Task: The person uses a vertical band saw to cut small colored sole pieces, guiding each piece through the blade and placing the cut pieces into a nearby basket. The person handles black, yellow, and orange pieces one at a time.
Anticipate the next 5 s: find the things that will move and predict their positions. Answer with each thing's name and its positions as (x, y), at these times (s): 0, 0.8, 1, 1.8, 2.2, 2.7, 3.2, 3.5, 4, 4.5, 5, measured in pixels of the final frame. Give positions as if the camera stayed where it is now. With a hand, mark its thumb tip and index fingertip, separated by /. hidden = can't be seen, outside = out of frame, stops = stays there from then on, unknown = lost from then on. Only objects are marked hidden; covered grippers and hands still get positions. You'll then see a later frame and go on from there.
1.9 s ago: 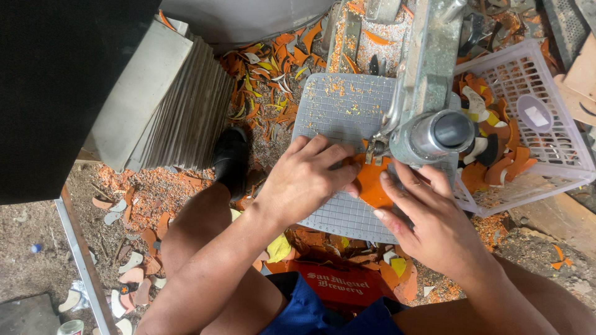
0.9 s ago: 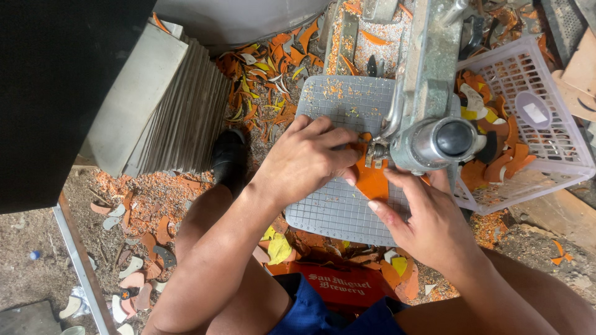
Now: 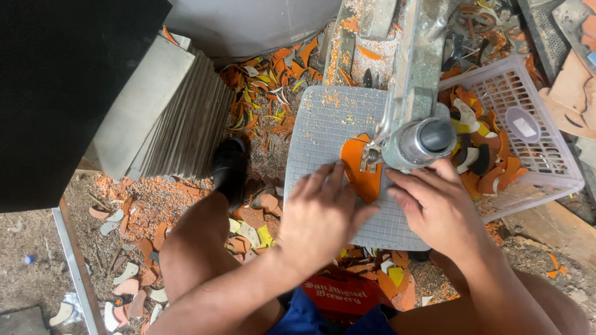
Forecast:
orange sole piece: (359, 168) (365, 161) (367, 157) (368, 145) (368, 139) (369, 134) (373, 119) (369, 112) hidden hidden hidden
small orange wedge offcut: hidden hidden hidden (406, 200) (406, 200) (406, 200) (406, 200) (406, 200) (406, 200) (496, 76) hidden
left hand: (370, 210)/(346, 188) (377, 200)/(349, 190) (376, 197)/(349, 188) (365, 185)/(351, 171) (362, 180)/(351, 164) (359, 173)/(353, 153) (350, 139)/(358, 129) (352, 122)/(359, 107) (352, 116)/(348, 105) (323, 134)/(320, 124) (304, 139)/(301, 128)
right hand: (391, 196)/(388, 171) (406, 167)/(394, 158) (408, 167)/(395, 158) (399, 167)/(395, 156) (403, 169)/(399, 155) (398, 166)/(400, 154) (401, 161)/(403, 149) (406, 148)/(415, 123) (430, 153)/(440, 126) (500, 99)/(544, 92) (454, 170)/(469, 161)

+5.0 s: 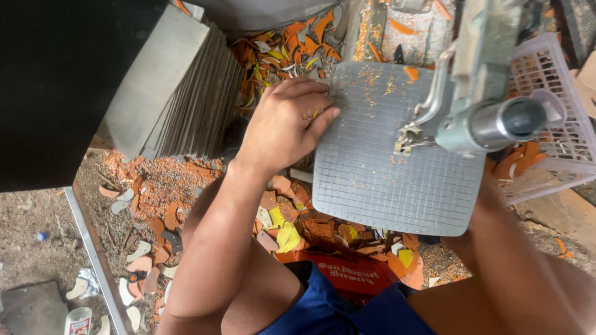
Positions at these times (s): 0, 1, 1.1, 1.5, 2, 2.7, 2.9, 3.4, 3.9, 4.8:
orange sole piece with brown back: hidden hidden hidden (321, 274) (401, 180) (399, 189) (398, 176) (403, 178) (409, 175) (409, 168)
left hand: (334, 114)/(330, 103) (317, 122)/(310, 115) (317, 122)/(310, 114) (327, 125)/(323, 113) (353, 154)/(357, 137) (364, 162)/(366, 146) (370, 181)/(373, 160) (411, 216)/(390, 168) (418, 211)/(394, 165) (406, 203)/(392, 157)
right hand: (475, 154)/(490, 145) (324, 206)/(327, 196) (324, 207)/(327, 197) (344, 276)/(331, 255) (443, 179)/(450, 152) (430, 204)/(417, 189) (417, 224)/(412, 188) (432, 208)/(419, 186) (440, 203)/(424, 181) (419, 192)/(438, 156)

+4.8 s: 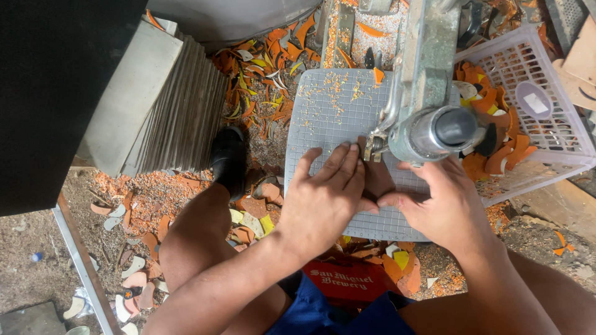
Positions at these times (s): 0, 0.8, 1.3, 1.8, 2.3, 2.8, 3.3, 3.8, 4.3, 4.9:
orange sole piece with brown back: (376, 174) (371, 169) (370, 166) (368, 159) (360, 150) (367, 140) (366, 136) (367, 131) (367, 127) (370, 116)
left hand: (373, 210)/(357, 165) (360, 202)/(355, 157) (357, 195)/(358, 149) (349, 185)/(355, 150) (349, 184)/(341, 152) (358, 172)/(350, 151) (360, 166)/(352, 147) (358, 160)/(357, 138) (357, 154)/(355, 136) (355, 145)/(352, 133)
right hand: (388, 197)/(402, 161) (370, 197)/(400, 159) (365, 193)/(396, 156) (357, 182)/(398, 150) (368, 185)/(402, 149) (386, 176)/(400, 155) (388, 173)/(401, 154) (386, 172)/(399, 153) (385, 169)/(389, 158) (385, 164)/(388, 157)

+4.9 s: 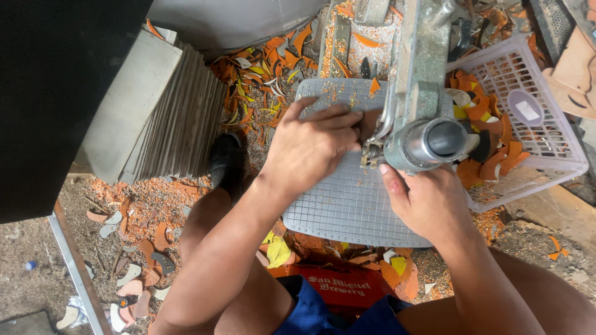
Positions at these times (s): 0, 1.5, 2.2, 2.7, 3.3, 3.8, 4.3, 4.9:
broad orange sole piece: hidden hidden hidden (376, 202) (372, 196) (371, 190) (371, 189) (372, 184)
left hand: (355, 151)/(352, 140) (234, 135)/(255, 111) (270, 144)/(268, 124) (323, 168)/(323, 154) (352, 235)/(355, 192) (349, 221)/(354, 186) (348, 219)/(349, 188) (350, 212)/(351, 182)
right hand: (384, 170)/(387, 164) (289, 231)/(290, 234) (314, 229)/(311, 210) (377, 255)/(380, 231) (378, 230)/(386, 194) (370, 221)/(383, 188) (379, 214)/(384, 187) (376, 207)/(384, 184)

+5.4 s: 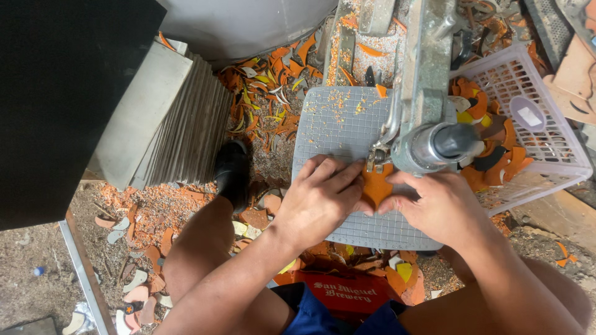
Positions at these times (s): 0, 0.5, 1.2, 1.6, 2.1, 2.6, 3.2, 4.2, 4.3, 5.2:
broad orange sole piece: (376, 184) (378, 181) (376, 178) (373, 172) (371, 160) (368, 147) (362, 133) (432, 106) (468, 71) hidden
left hand: (366, 212)/(354, 189) (376, 207)/(357, 183) (367, 208)/(354, 170) (357, 199)/(358, 162) (358, 193)/(357, 158) (358, 188)/(354, 154) (357, 181)/(352, 146) (344, 158)/(360, 147) (351, 156)/(362, 146) (265, 109)/(252, 93)
right hand: (388, 204)/(392, 184) (392, 198)/(394, 166) (384, 208)/(392, 181) (380, 195)/(388, 181) (388, 185)/(390, 172) (389, 175)/(394, 169) (393, 168)/(390, 156) (411, 117)/(435, 88) (470, 104)/(519, 73) (429, 180)/(433, 166)

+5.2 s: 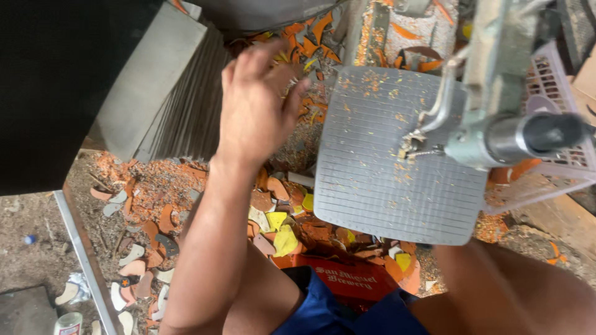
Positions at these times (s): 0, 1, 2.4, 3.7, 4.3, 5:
yellow sole piece: hidden (346, 270) (421, 197) (406, 182) (410, 181) (414, 175)
left hand: (307, 78)/(296, 59) (299, 118)/(320, 88) (385, 222)/(405, 185) (384, 216)/(381, 191) (389, 211)/(388, 185) (408, 206)/(400, 182)
right hand: (451, 170)/(455, 156) (360, 270)/(346, 247) (442, 209)/(486, 158) (405, 213)/(419, 183) (408, 207)/(421, 178) (424, 196)/(427, 176)

